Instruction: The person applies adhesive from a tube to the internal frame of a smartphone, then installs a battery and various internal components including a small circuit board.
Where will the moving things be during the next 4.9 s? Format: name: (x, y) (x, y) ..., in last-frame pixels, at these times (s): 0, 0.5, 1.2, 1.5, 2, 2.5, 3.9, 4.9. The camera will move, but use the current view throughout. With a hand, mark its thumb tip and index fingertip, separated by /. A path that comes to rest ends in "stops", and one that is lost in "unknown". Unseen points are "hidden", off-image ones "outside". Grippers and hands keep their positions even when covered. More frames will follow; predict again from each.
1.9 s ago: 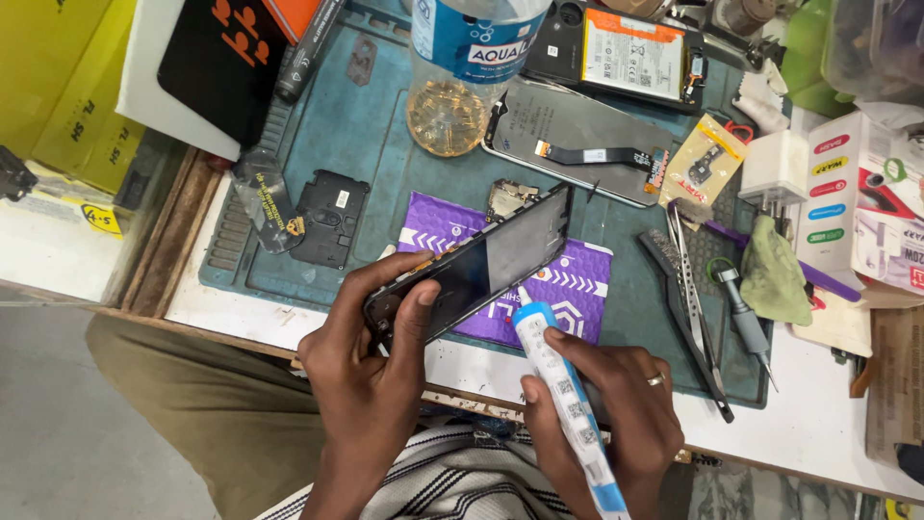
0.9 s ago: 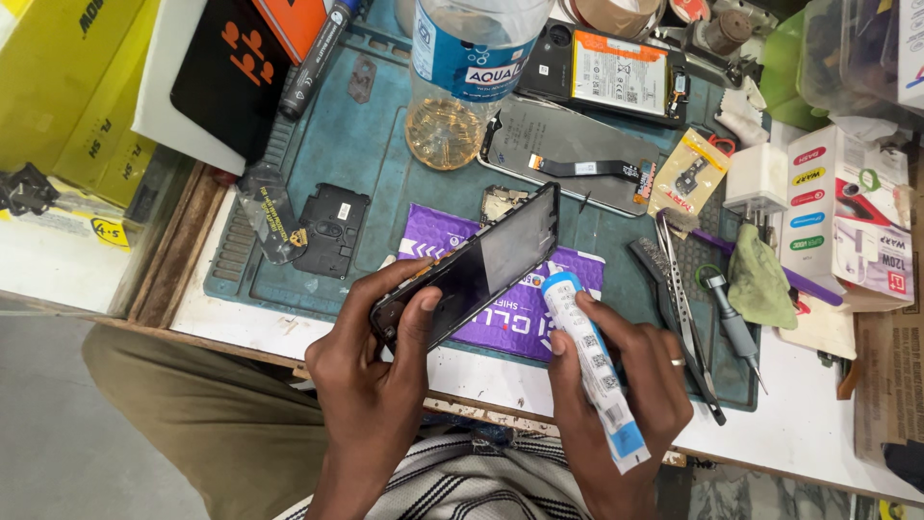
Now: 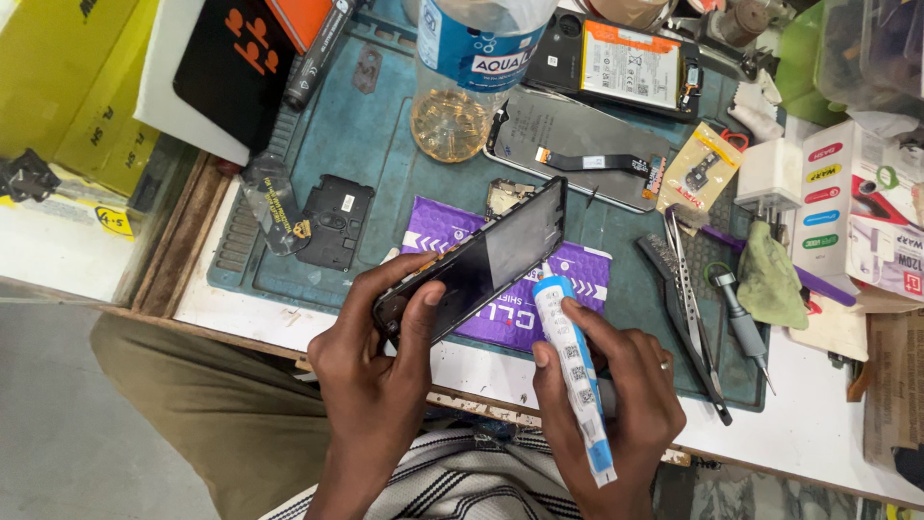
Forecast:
smartphone frame with battery: (476, 263) (476, 264) (480, 265) (479, 264) (480, 264) (480, 265) (491, 282) (512, 311)
blue and white adhesive tube: (575, 376) (552, 401) (524, 419) (510, 427) (485, 443) (485, 452) (637, 414) (676, 362)
left hand: (434, 289)/(419, 258) (433, 290)/(418, 260) (435, 289)/(421, 256) (432, 287)/(422, 248) (427, 287)/(427, 253) (431, 288)/(431, 254) (447, 307)/(439, 281) (482, 358)/(475, 271)
right hand: (541, 344)/(576, 300) (521, 371)/(552, 324) (492, 403)/(519, 351) (478, 416)/(504, 362) (451, 441)/(481, 382) (451, 447)/(472, 392) (585, 379)/(607, 337) (742, 360)/(660, 314)

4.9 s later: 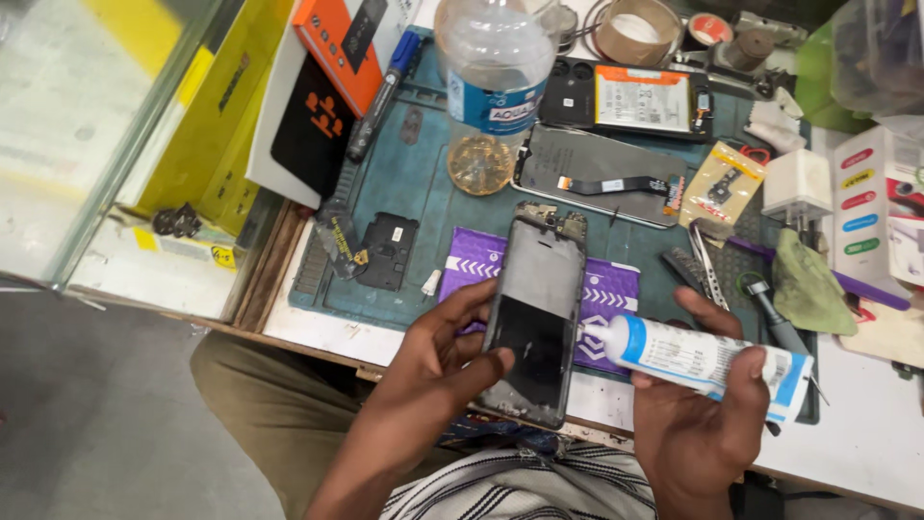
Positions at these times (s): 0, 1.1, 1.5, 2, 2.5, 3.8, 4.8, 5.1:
smartphone frame with battery: (534, 321) (513, 289) (497, 293) (492, 292) (499, 296) (507, 296) stops
blue and white adhesive tube: (700, 364) (653, 320) (612, 307) (604, 306) (620, 293) (661, 404) (675, 444) (674, 451)
left hand: (509, 362)/(501, 287) (527, 274)/(485, 224) (523, 283)/(497, 248) (518, 282)/(489, 248) (520, 280)/(492, 250) (520, 280)/(489, 255) stops
right hand: (764, 357)/(682, 319) (624, 318)/(617, 263) (569, 298)/(577, 248) (557, 296)/(567, 246) (570, 278)/(589, 230) (604, 377)/(634, 331) (625, 413)/(649, 371) (619, 416)/(639, 377)

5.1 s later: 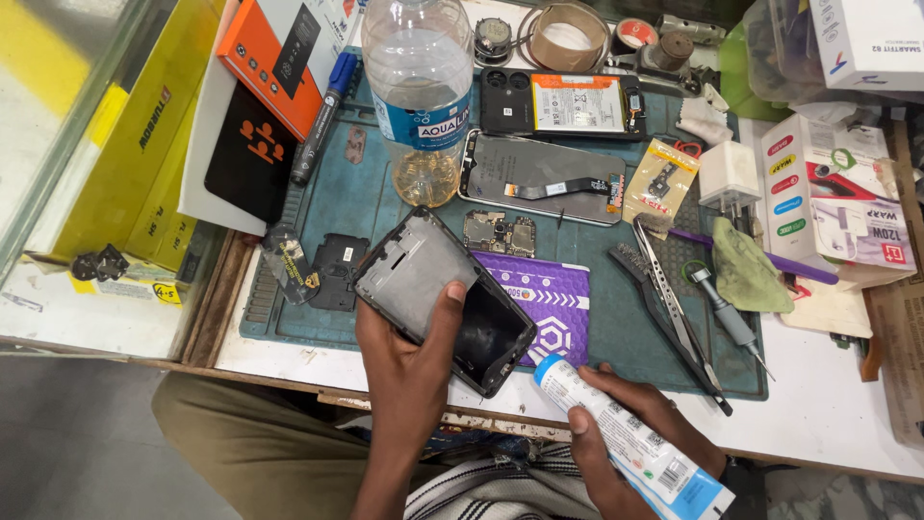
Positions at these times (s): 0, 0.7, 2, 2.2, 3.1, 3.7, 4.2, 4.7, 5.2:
smartphone frame with battery: (446, 300) (442, 302) (436, 300) (438, 300) (440, 299) (446, 302) (414, 316) (378, 382) (478, 448)
blue and white adhesive tube: (628, 439) (619, 450) (597, 464) (589, 463) (579, 419) (645, 383) (622, 355) (640, 335) (601, 277)
left hand: (454, 288)/(425, 267) (449, 291)/(421, 267) (446, 291)/(417, 266) (446, 290)/(417, 266) (448, 291)/(422, 267) (374, 293)/(405, 254) (319, 292)/(369, 241) (266, 384)/(321, 258) (541, 458)/(433, 320)
right hand: (574, 412)/(591, 372) (568, 431)/(582, 393) (542, 433)/(547, 406) (535, 434)/(541, 404) (531, 406)/(527, 373) (606, 360)/(608, 323) (582, 396)/(618, 305) (648, 376)/(651, 308) (551, 505)/(515, 362)

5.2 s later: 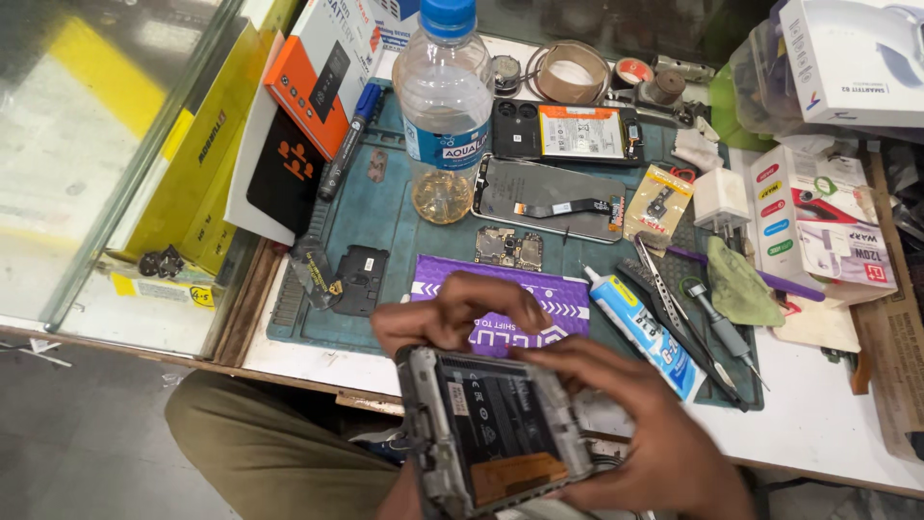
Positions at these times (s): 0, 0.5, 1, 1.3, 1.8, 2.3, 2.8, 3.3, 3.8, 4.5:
smartphone frame with battery: (494, 430) (483, 330) (501, 325) (505, 314) stops
blue and white adhesive tube: (645, 335) (645, 335) (645, 335) (645, 335) (647, 315) (560, 359) (558, 370) (551, 375) (558, 387) (509, 482)
small white tube cap: hidden hidden (397, 279) (397, 279) (395, 268) (483, 279) (477, 297) (473, 311) (502, 338) (460, 454)
left hand: (555, 418)/(461, 304) (454, 371)/(411, 266) (386, 314)/(354, 240) (379, 316)/(357, 229) (385, 287)/(381, 260) (483, 295)/(499, 256) (476, 311)/(493, 286) (474, 322)/(490, 295) (503, 358)/(517, 331) (461, 457)/(482, 482)
right hand: (558, 494)/(524, 360) (531, 397)/(549, 282) (548, 397)/(560, 299) (575, 353)/(584, 282) (616, 334)/(638, 287) (555, 399)/(547, 336) (538, 395)/(549, 328) (536, 399)/(550, 333) (528, 403)/(555, 342) (546, 480)/(511, 439)

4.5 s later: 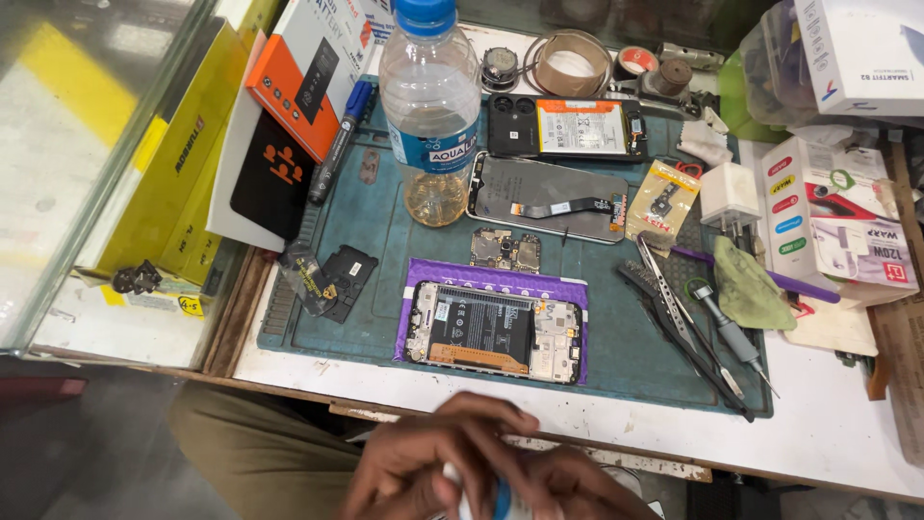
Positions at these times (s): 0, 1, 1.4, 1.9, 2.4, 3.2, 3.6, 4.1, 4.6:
smartphone frame with battery: (495, 334) (495, 334) (492, 341) (501, 336) (503, 329) (498, 324) (513, 315) (545, 332) (500, 345)
blue and white adhesive tube: (505, 500) (349, 203) stops
small white tube cap: (452, 474) (407, 321) (393, 272) stops
small circuit board: (505, 250) (510, 253) (548, 227) (554, 321) (546, 295) (544, 289) (548, 280) (568, 273) (458, 302)
left hand: (451, 480)/(476, 502) (415, 309)/(437, 267) (479, 390)/(476, 277) (492, 390)/(480, 286) (514, 378)/(475, 294) (507, 373)/(464, 291) (521, 363)/(476, 274) (547, 368)/(503, 294) (466, 341)/(454, 297)
right hand: (546, 493)/(512, 448) (508, 272)/(509, 227) (544, 241)/(567, 208) (561, 331)/(579, 292) (556, 303)/(572, 285) (548, 310)/(573, 262) (573, 289)/(571, 246) (574, 313)/(593, 231) (573, 287)/(574, 223)

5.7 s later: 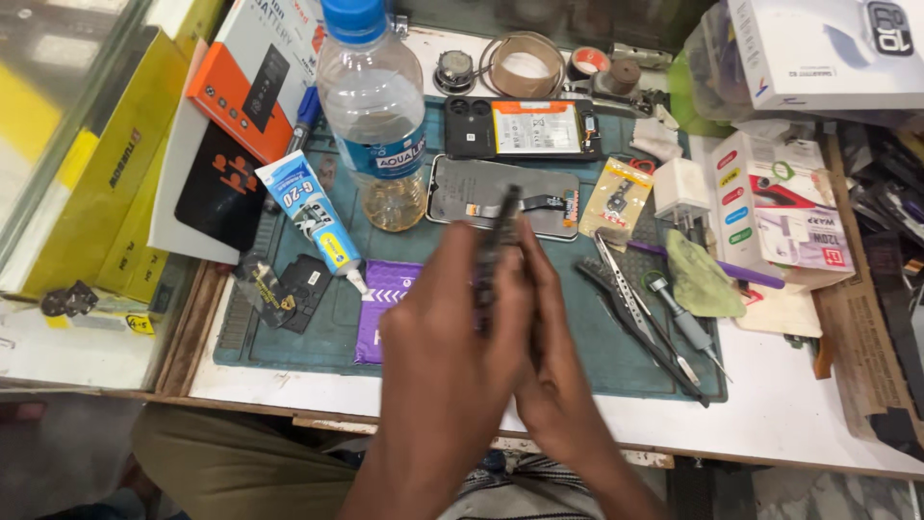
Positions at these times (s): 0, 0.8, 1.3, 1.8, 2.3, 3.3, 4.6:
smartphone frame with battery: (495, 260) (439, 325) (453, 289) (422, 329) (400, 366) (410, 373) (397, 346)
small circuit board: hidden (408, 255) (435, 227) hidden hidden hidden hidden
gray display panel with flex cable: (502, 196) (502, 196) (502, 196) (502, 196) (502, 196) (513, 205) (578, 210)
left hand: (514, 263)/(490, 255) (388, 266)/(373, 267) (496, 333)/(414, 251) (434, 323)/(416, 278) (364, 351)/(405, 312) (375, 355)/(415, 325) (344, 338)/(387, 273)
right hand: (497, 355)/(530, 242) (488, 338)/(473, 284) (504, 333)/(508, 269) (461, 457)/(435, 347) (548, 243)/(553, 169) (558, 254)/(559, 182) (717, 233)/(617, 208)

